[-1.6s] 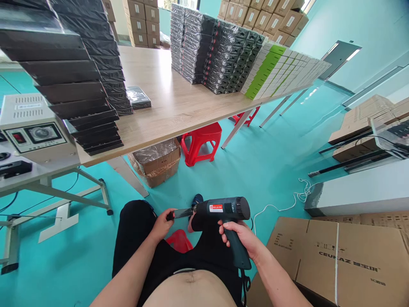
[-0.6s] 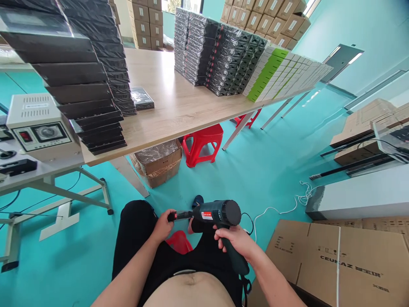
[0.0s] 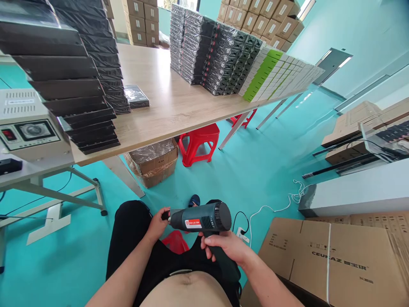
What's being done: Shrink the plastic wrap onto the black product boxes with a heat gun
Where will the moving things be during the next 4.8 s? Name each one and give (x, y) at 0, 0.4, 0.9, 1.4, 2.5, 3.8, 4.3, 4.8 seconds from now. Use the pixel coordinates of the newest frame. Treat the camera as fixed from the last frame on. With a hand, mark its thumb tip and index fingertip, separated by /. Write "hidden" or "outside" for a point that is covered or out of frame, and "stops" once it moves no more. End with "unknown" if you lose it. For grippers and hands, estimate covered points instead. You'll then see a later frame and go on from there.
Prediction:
dark teal heat gun: (204, 220) (214, 213) (218, 208) (217, 209) (209, 238) (227, 223) (212, 205) (193, 217)
black product box in plastic wrap: (166, 216) (174, 213) (175, 213) (171, 215) (163, 219) (155, 224) (155, 226) (154, 227)
left hand: (171, 219)/(173, 210) (170, 218)/(172, 210) (168, 218)/(170, 208) (165, 219)/(168, 209) (157, 213)/(160, 210) (161, 209)/(172, 206) unknown
right hand: (210, 237)/(204, 234) (215, 228)/(210, 227) (213, 223)/(209, 222) (218, 223)/(211, 221) (217, 261)/(208, 257) (232, 236)/(222, 236) (211, 215)/(204, 216) (199, 238)/(192, 236)

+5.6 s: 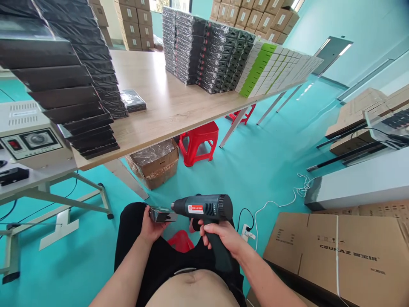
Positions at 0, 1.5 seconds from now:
dark teal heat gun: (206, 210) (224, 209)
right hand: (207, 227)/(201, 225) (222, 219)/(217, 218)

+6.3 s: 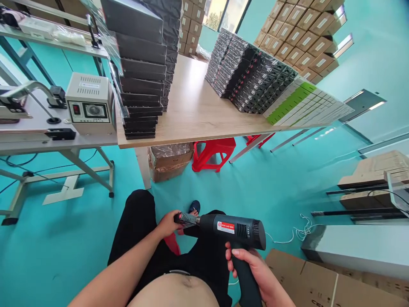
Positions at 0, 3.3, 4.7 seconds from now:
dark teal heat gun: (235, 232) (212, 209) (215, 219)
black product box in plastic wrap: hidden (173, 221) (168, 204)
right hand: (233, 248)/(227, 245) (208, 221)/(204, 219) (213, 240)/(207, 236)

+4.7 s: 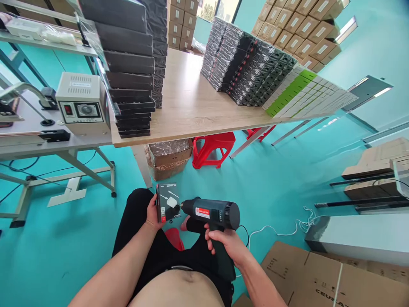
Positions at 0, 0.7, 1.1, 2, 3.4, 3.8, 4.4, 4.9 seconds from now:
dark teal heat gun: (214, 214) (232, 215) (224, 207) (202, 227) (213, 199) (219, 215) (215, 217) (220, 219)
black product box in plastic wrap: (168, 202) (176, 212) (176, 215) (175, 211) (174, 212) (174, 210) (169, 203) (172, 205)
left hand: (160, 196)/(169, 195) (171, 199)/(183, 204) (174, 202)/(184, 207) (172, 201)/(180, 206) (170, 201)/(178, 205) (170, 199)/(178, 202) (164, 195)/(172, 196) (165, 195)/(171, 200)
right hand: (212, 235)/(206, 231) (232, 225)/(225, 221) (222, 219)/(216, 216) (206, 252)/(202, 251) (213, 219)/(208, 216) (219, 238)/(213, 234) (216, 234)/(209, 229) (216, 238)/(211, 235)

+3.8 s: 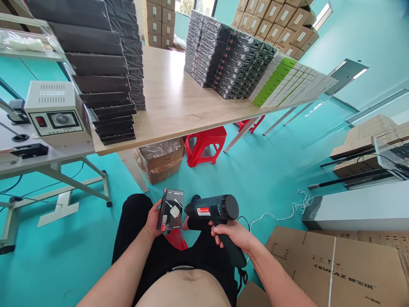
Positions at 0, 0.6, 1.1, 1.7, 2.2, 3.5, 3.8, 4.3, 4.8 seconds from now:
dark teal heat gun: (214, 210) (210, 212) (215, 214) (207, 210) (212, 216) (205, 206) (213, 205) (204, 214) (221, 212)
right hand: (216, 233)/(210, 229) (212, 229)/(205, 225) (212, 233)/(208, 230) (205, 232)/(200, 229) (212, 234)/(206, 230) (205, 228)/(199, 225) (211, 224)/(206, 221) (204, 231)/(199, 228) (219, 227)/(213, 224)

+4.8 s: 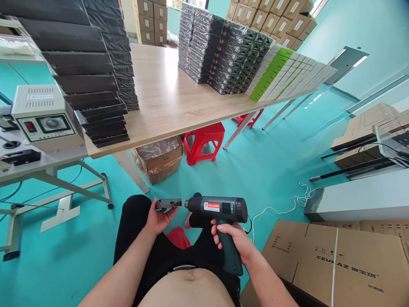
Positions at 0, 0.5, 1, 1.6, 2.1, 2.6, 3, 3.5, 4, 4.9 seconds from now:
dark teal heat gun: (220, 210) (224, 215) (219, 225) (220, 224) (220, 208) (218, 203) (214, 202) (217, 219) (220, 222) (208, 202)
black product box in plastic wrap: (168, 204) (167, 207) (165, 209) (168, 212) (175, 218) (175, 218) (174, 218) (171, 214) (164, 209) (171, 214)
left hand: (158, 199)/(166, 203) (163, 210)/(166, 203) (163, 210)/(163, 207) (165, 211)/(167, 208) (170, 215)/(171, 212) unknown
right hand: (219, 225)/(213, 222) (225, 231)/(218, 228) (221, 244)/(214, 239) (221, 243)/(213, 239) (220, 224)/(213, 221) (218, 218)/(212, 216) (216, 222)/(210, 219) (219, 241)/(212, 237) (226, 243)/(217, 238) (212, 219)/(205, 216)

